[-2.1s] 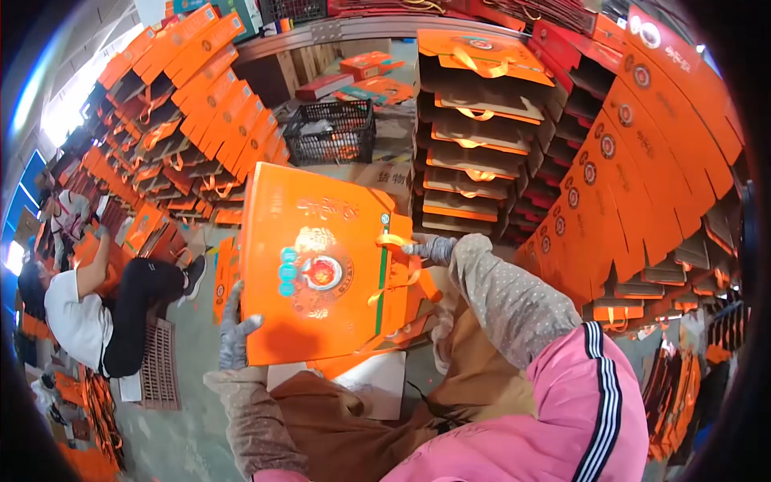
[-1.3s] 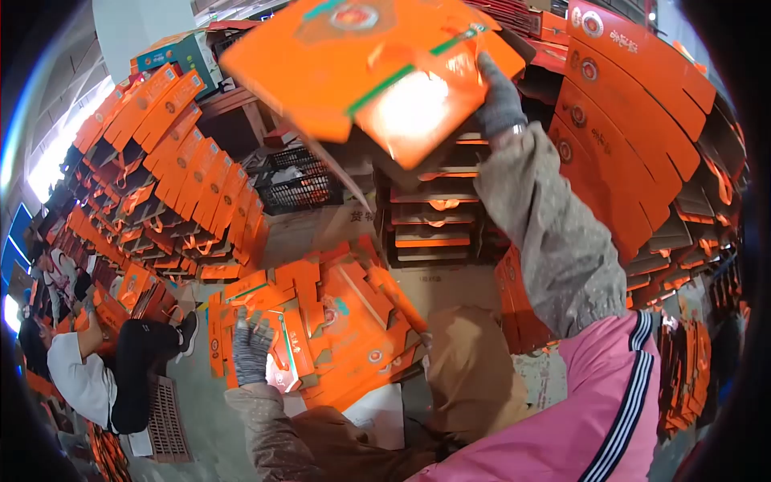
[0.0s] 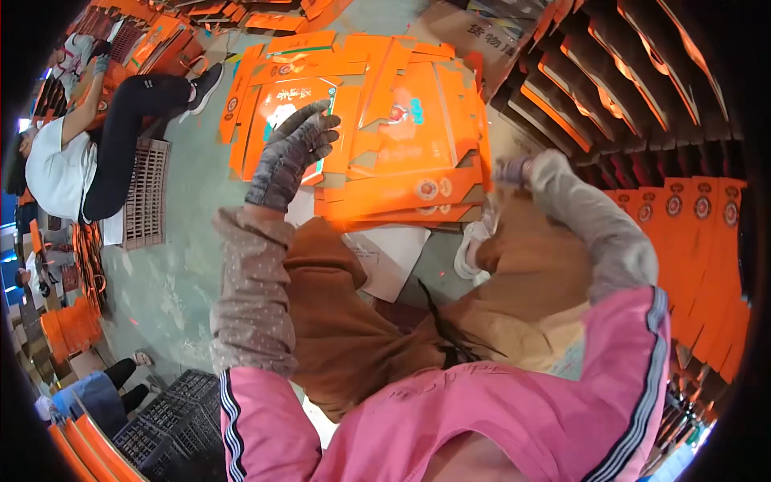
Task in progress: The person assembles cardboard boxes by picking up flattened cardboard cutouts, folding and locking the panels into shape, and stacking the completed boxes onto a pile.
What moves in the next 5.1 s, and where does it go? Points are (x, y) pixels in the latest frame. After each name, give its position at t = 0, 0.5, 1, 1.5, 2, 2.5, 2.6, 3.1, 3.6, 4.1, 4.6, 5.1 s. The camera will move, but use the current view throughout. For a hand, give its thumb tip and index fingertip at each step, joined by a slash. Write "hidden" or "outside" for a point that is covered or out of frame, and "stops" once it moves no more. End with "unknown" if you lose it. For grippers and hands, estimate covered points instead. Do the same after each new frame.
orange cardboard gift box: (289, 111) (289, 111) (261, 116) (202, 128) (234, 169) (524, 102) (442, 185) (385, 159) (423, 174) (432, 156) (429, 105) (412, 100)
left hand: (316, 120)/(326, 108) (213, 130)/(225, 114) (199, 139)/(213, 128) (192, 175)/(184, 186) (240, 134)/(244, 125) (431, 168)/(410, 125) (459, 181)/(441, 122) (232, 107)/(221, 104) (290, 153)/(245, 114) (302, 137)/(274, 105) (306, 123)/(297, 97) (299, 92)/(282, 69)
right hand: (504, 161)/(499, 150) (350, 161)/(353, 156) (305, 174)/(310, 171) (332, 121)/(329, 124) (483, 178)/(483, 160) (428, 92)/(463, 50) (489, 87)/(489, 62) (648, 114)/(637, 79) (547, 96)/(547, 86) (535, 89)/(516, 80) (518, 55)/(505, 40) (500, 71)/(512, 48)

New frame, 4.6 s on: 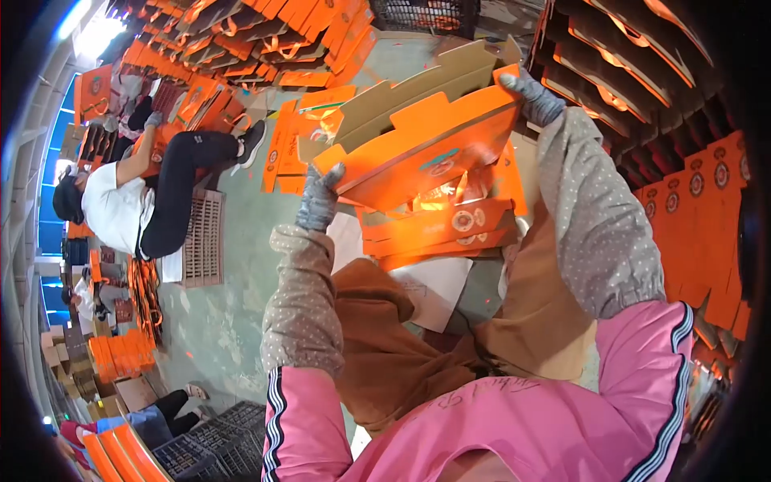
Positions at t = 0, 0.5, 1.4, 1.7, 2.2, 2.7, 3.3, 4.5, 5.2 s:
orange cardboard gift box: (422, 142) (418, 142) (424, 144) (430, 152) (445, 163) (430, 138) (418, 134) (333, 126) (294, 198)
left hand: (340, 170)/(330, 148) (332, 145)/(315, 126) (345, 140)/(349, 131) (374, 168)/(369, 136) (400, 183)/(386, 140) (386, 144)/(363, 110) (375, 132)/(359, 109) (279, 279)/(243, 238) (248, 294)/(239, 255)
right hand: (504, 78)/(495, 66) (500, 96)/(505, 72) (495, 116)/(485, 100) (494, 131)/(486, 88) (502, 149)/(496, 110) (485, 115)/(486, 72) (462, 98)/(460, 66) (445, 85)/(430, 95) (429, 119)/(407, 124)

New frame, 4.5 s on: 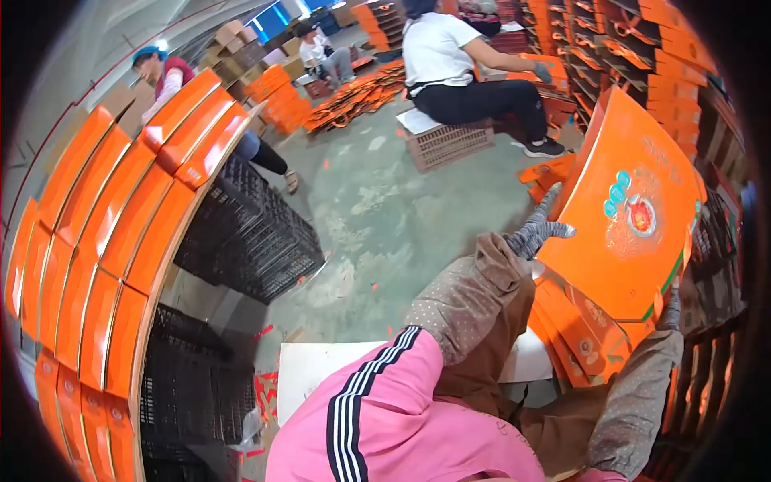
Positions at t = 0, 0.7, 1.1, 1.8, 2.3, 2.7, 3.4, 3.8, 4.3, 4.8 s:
orange cardboard gift box: (632, 223) (600, 220) (593, 235) (625, 254) (621, 243) (634, 165) (639, 169) (672, 218) hidden hidden
left hand: (570, 234)/(562, 193) (542, 213)/(548, 194) (529, 196)/(543, 198) (545, 210)/(547, 214) (576, 222)/(575, 227) (587, 211)/(600, 214) (587, 209)/(579, 190) (559, 197)/(562, 206) (560, 201)/(567, 207) (579, 205)/(584, 215)
right hand: (671, 283)/(659, 276) (663, 282)/(653, 270) (663, 280)/(658, 272) (657, 268)/(653, 265) (653, 257)/(651, 252) (647, 262)/(644, 244) (662, 258)/(654, 243) (690, 282)/(692, 260) (738, 307)/(737, 286) unknown

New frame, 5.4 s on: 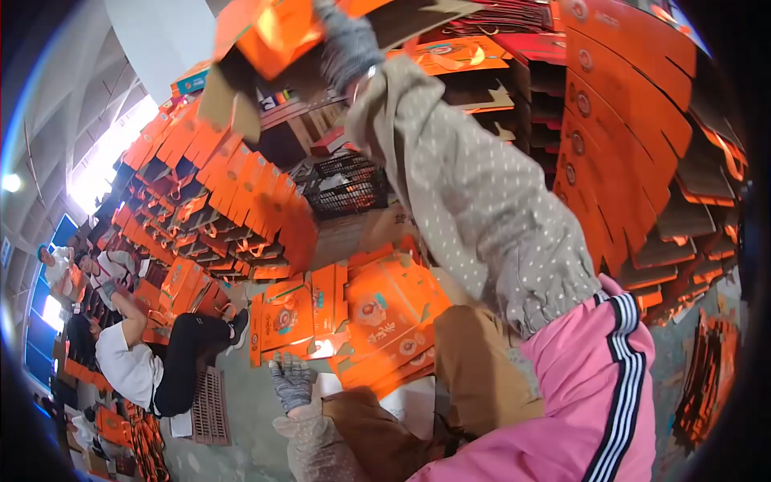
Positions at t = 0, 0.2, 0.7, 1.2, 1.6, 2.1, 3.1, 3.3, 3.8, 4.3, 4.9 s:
orange cardboard gift box: (289, 42) (361, 29) (427, 39) (422, 34) hidden hidden hidden hidden hidden hidden hidden
left hand: (268, 364)/(277, 356) (273, 358)/(279, 350) (274, 350)/(281, 340) (276, 350)/(282, 342) (277, 350)/(286, 345) (271, 367)/(277, 359) (303, 345)/(308, 341) (311, 340)/(316, 336) (313, 340)/(317, 335) (316, 336)/(319, 331) (320, 335)/(322, 330)
right hand: (312, 3)/(318, 18) outside (420, 21)/(412, 25) (418, 25)/(416, 28) (369, 141)/(366, 132) (365, 364)/(356, 355) (345, 376)/(336, 367) unknown

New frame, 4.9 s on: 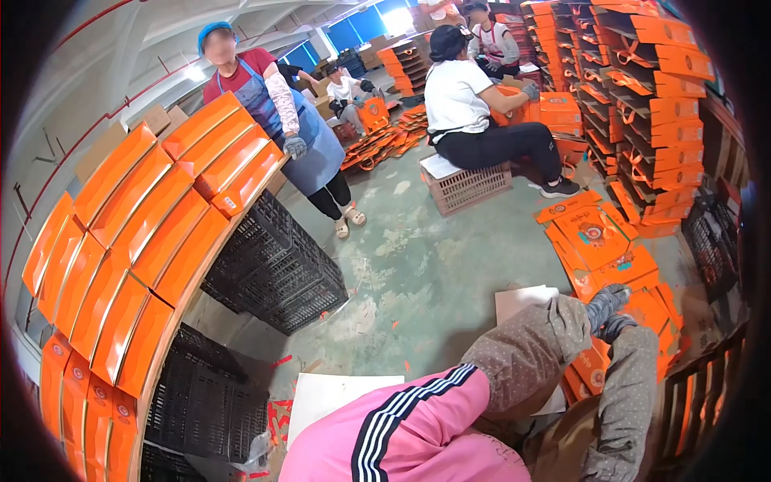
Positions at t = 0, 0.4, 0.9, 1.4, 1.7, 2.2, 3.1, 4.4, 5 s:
left hand: (626, 291)/(628, 290) (628, 295)/(629, 293) (631, 314)/(631, 308) (632, 331)/(639, 323) (635, 325)/(634, 319) (614, 340)/(613, 336) (636, 323)/(628, 317) (615, 316)/(617, 303) (629, 312)/(635, 296)

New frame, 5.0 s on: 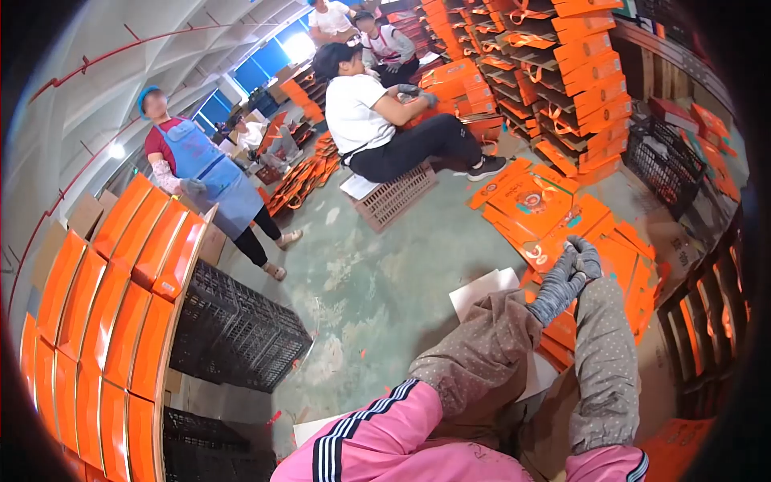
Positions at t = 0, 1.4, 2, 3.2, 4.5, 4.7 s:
flat orange cardboard cutout: (532, 202) (532, 202) (532, 202) (532, 202) (544, 216) (557, 255)
left hand: (582, 276)/(583, 258) (592, 286)/(593, 279) (595, 289)/(599, 289) (557, 374)/(565, 370) (535, 246)/(541, 247) (561, 299)/(568, 299)
right hand: (567, 245)/(570, 240) (613, 227)/(603, 221) (609, 229)/(601, 222) (579, 279)/(586, 275) (594, 277)/(589, 275) (624, 331)/(624, 328)

